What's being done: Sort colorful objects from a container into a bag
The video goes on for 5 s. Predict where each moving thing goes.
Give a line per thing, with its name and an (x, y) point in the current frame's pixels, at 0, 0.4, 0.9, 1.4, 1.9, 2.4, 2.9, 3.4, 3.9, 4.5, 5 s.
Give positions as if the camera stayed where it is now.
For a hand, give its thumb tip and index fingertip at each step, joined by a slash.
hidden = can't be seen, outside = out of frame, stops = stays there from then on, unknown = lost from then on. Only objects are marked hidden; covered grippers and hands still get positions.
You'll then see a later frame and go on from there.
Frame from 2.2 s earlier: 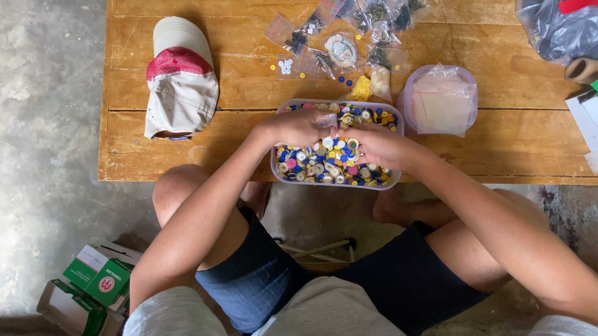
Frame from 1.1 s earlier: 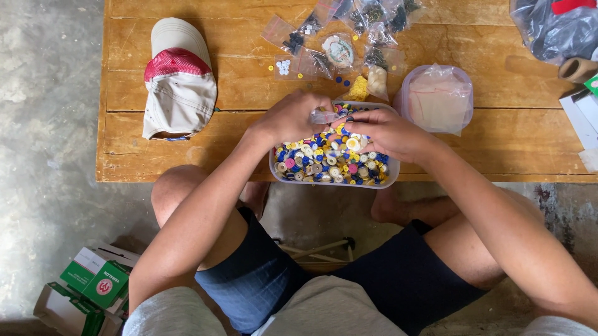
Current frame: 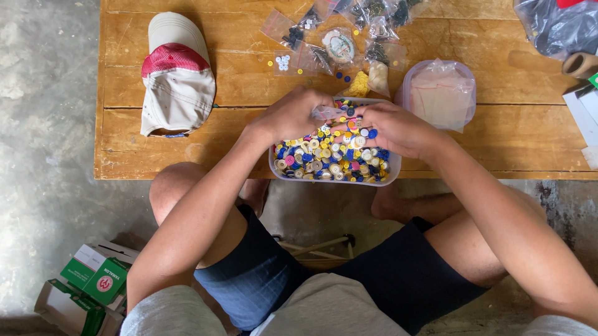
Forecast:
small clear zip bag with white buttons: (327, 113) (331, 112) (334, 114) (320, 78) (318, 82) (324, 81) (320, 77) (321, 77) (319, 79) (324, 76) (322, 75)
left hand: (324, 123)/(336, 116) (344, 127)/(342, 120) (334, 129)/(346, 116) (340, 80)/(321, 92) (337, 92)/(330, 88) (344, 102)/(322, 80) (338, 92)/(315, 87) (335, 88)/(317, 84) (332, 89)/(312, 87) (341, 91)/(320, 79) (340, 84)/(321, 75)
right hand: (363, 121)/(352, 112) (348, 138)/(336, 119) (350, 134)/(339, 118) (324, 151)/(315, 139) (339, 162)/(338, 160) (337, 141)/(338, 135) (315, 165)/(302, 147) (329, 164)/(328, 167) (320, 169)/(308, 158) (327, 157)/(317, 146) (331, 160)/(336, 161)

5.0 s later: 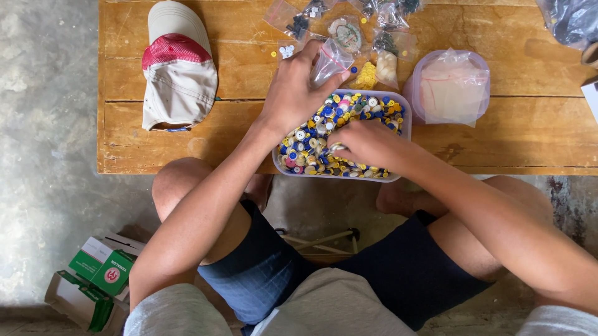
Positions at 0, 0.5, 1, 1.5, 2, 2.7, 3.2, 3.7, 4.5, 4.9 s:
small clear zip bag with white buttons: (330, 63) (332, 64) (332, 65) (329, 61) (326, 61) (307, 52) (316, 66) (318, 65) (327, 73) (349, 92)
white button: hidden hidden hidden hidden hidden hidden (329, 149) (337, 136) (351, 110) (363, 88)
left hand: (349, 73)/(328, 63) (350, 75)/(330, 64) (348, 72)/(333, 58) (344, 66)/(328, 53) (343, 65)/(325, 71) (304, 36)/(308, 35) (320, 63)/(326, 67) (332, 67)/(320, 55) (335, 84)/(333, 70) (362, 106)/(361, 87)
right hand: (338, 152)/(343, 153) (348, 129)/(334, 129) (346, 123)/(329, 124) (315, 160)/(297, 149) (341, 136)/(343, 138) (314, 170)/(310, 166) (317, 153)/(312, 150) (296, 172)/(284, 163) (350, 111)/(345, 100) (363, 88)/(366, 80)

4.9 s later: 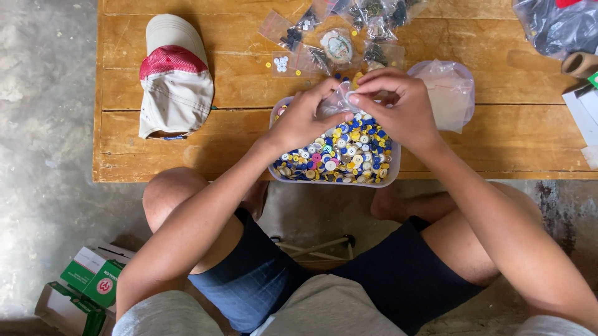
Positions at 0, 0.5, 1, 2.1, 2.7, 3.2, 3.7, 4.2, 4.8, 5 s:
small clear zip bag with white buttons: (338, 101) (350, 93) (346, 97) (312, 73) (316, 78) (317, 80) (319, 81) (310, 84) stops
white button: hidden hidden hidden hidden hidden hidden hidden (331, 126) (340, 119) (343, 112)
left hand: (351, 114)/(349, 97) (349, 119)/(347, 111) (346, 118)/(344, 108) (318, 92)/(310, 82) (320, 98)/(314, 83) (320, 100)/(318, 85) (322, 102)/(318, 86) (326, 109)/(324, 109) (342, 112)/(337, 106) (338, 111)/(334, 104)
right hand: (351, 97)/(354, 89) (366, 85)/(363, 83) (355, 106)/(353, 101) (330, 149)/(320, 148) (329, 151)/(314, 151) (327, 152)/(317, 154) (311, 158)/(310, 154) (334, 132)/(328, 114) (344, 120)/(343, 110) (348, 116)/(345, 106)

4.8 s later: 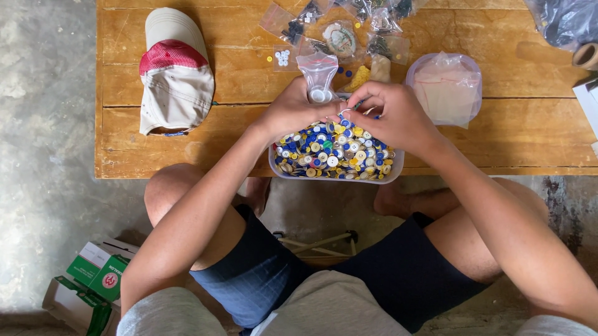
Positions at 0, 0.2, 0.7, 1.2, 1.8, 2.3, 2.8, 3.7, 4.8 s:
small clear zip bag with white buttons: (319, 77) (318, 77) (322, 80) (336, 95) (340, 86) (324, 61) (330, 67) (331, 68) (333, 75)
white button: (345, 115) (348, 108) (358, 87) (348, 91) hidden hidden hidden hidden hidden
left hand: (347, 108)/(342, 101) (343, 107)/(338, 100) (348, 95)/(344, 82) (354, 110)/(339, 85) (349, 111)/(349, 103) (338, 79)/(330, 72) (338, 83)/(328, 78) (340, 87)/(325, 79) (339, 92)/(325, 72)
right hand: (348, 116)/(347, 106) (353, 112)/(349, 102) (355, 92)/(357, 83) (348, 90)/(349, 84) (355, 81)/(349, 73) (331, 137)/(329, 119) (338, 126)/(332, 124) (325, 136)/(324, 122) (333, 136)/(334, 119)

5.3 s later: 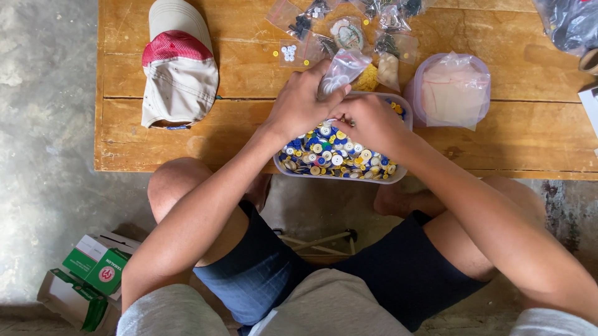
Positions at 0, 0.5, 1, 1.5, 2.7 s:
small clear zip bag with white buttons: (343, 72) (330, 73) (333, 81) (345, 94) (333, 42)
white button: hidden (327, 125) (368, 81) (357, 88) hidden
left hand: (349, 87)/(334, 87) (336, 80)/(332, 76) (352, 93)/(338, 82) (359, 104)/(346, 87) (338, 59)/(338, 45)
right hand: (333, 122)/(337, 122) (334, 126)/(330, 123) (363, 85)/(370, 83) (355, 89)/(357, 84) (307, 132)/(300, 105)

